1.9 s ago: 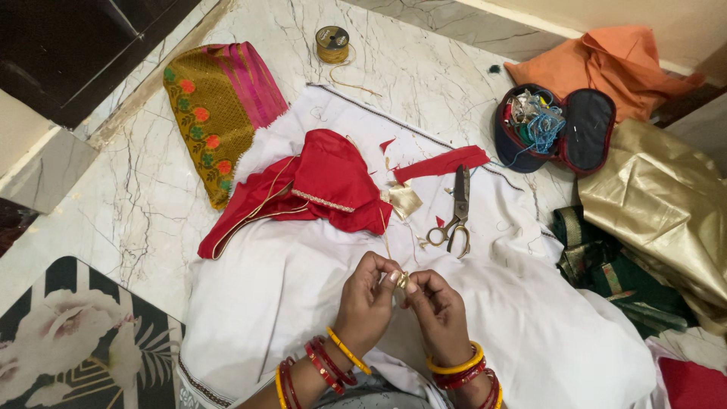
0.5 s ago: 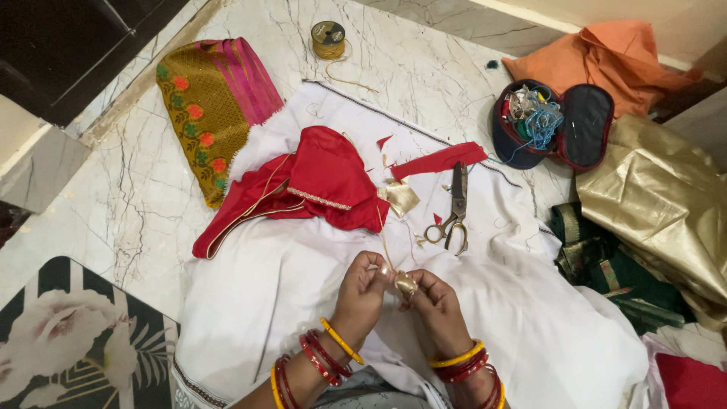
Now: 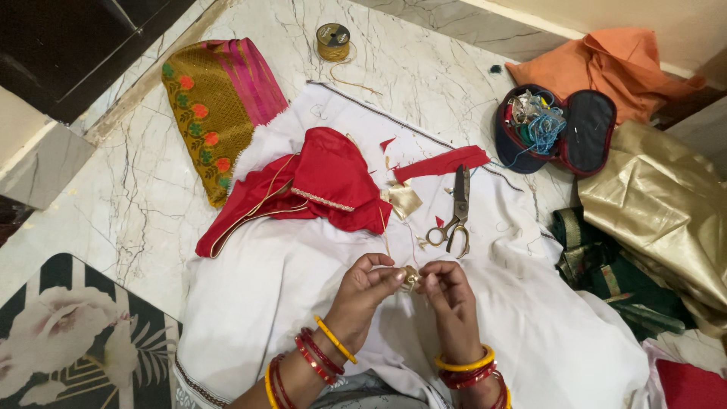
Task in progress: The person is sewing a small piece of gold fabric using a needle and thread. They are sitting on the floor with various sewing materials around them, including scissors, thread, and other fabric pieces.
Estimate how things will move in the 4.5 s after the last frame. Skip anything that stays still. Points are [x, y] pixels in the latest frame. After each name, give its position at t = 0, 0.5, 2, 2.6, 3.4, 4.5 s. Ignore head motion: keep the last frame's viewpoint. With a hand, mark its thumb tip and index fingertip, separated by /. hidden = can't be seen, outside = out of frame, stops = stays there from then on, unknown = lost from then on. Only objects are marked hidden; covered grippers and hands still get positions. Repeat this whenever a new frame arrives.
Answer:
small gold fabric piece: [410, 278] [406, 275] [391, 303] [370, 311] [397, 273] [389, 240]
metal tailoring scissors: [458, 216] [458, 216] [458, 216] [458, 216] [458, 216] [467, 202]
thin gold cord: [386, 241] [387, 239] [383, 251] [360, 249] [383, 238] hidden
left hand: [399, 275]/[394, 263] [403, 278]/[394, 266] [381, 302]/[383, 300] [353, 294]/[350, 295] [373, 275]/[379, 257] [391, 268]/[400, 258]
right hand: [431, 278]/[426, 274] [420, 283]/[417, 279] [394, 305]/[395, 300] [425, 292]/[431, 268] [412, 275]/[408, 260] [450, 230]/[472, 227]

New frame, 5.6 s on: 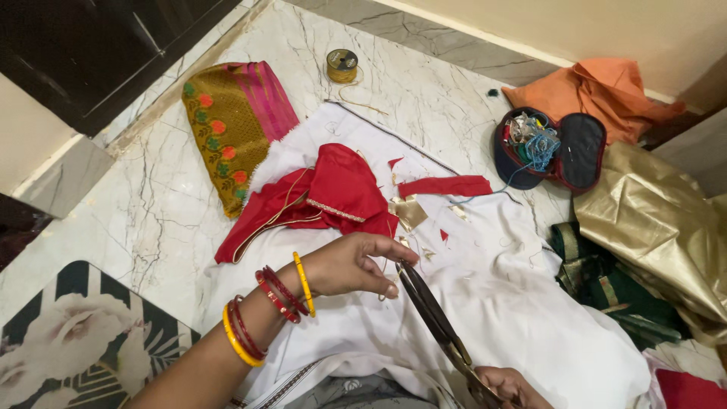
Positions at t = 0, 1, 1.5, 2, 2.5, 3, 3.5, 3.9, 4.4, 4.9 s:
metal tailoring scissors: [445, 332] [485, 285] [485, 225] [516, 211] stops
large gold satin cloth: [655, 227] [655, 227] [655, 227] [655, 227] [655, 227] [655, 227] [689, 226] [715, 214] [590, 216] [610, 257]
thin gold cord: hidden [387, 255] hidden hidden hidden [398, 235] [366, 243] [342, 272] stops
left hand: [391, 295]/[415, 260] [386, 244]/[396, 196] [337, 210]/[342, 158] [417, 270]/[437, 221] [428, 273]/[441, 227] [368, 242]/[373, 223] [327, 240]/[334, 250] [333, 261]/[335, 237] [554, 311]/[520, 225] [558, 290]/[536, 274]
right hand: [509, 398]/[489, 402] [502, 350]/[494, 346] [469, 247]/[467, 257] [440, 237]/[436, 228] [430, 240]/[429, 232] [550, 227]/[561, 211] [681, 241]/[688, 237] outside outside outside

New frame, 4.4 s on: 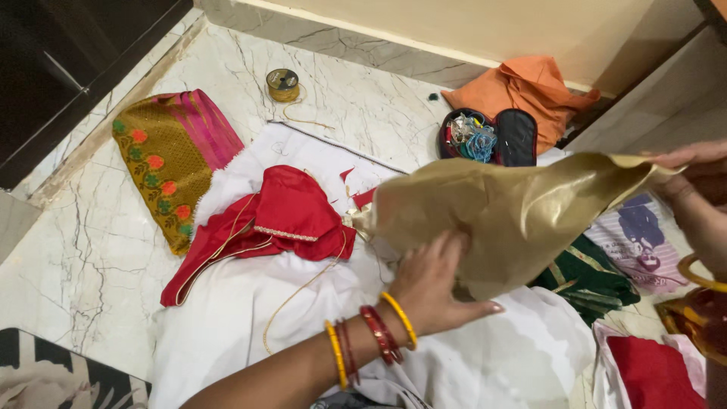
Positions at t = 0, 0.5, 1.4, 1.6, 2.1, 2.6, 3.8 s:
large gold satin cloth: [511, 216] [534, 252] [548, 249] [487, 285] [486, 320] [478, 322] [522, 192]
left hand: [498, 310]/[459, 228] [500, 288]/[480, 274] [452, 320]/[457, 302] outside [374, 252]/[362, 229] [368, 246]/[362, 224] [296, 139]/[303, 124]
right hand: [661, 174]/[657, 165] [654, 209]/[651, 207] [685, 290]/[690, 287] [696, 342]/[692, 344] [708, 404]/[701, 407] outside/[685, 396] [714, 213]/outside

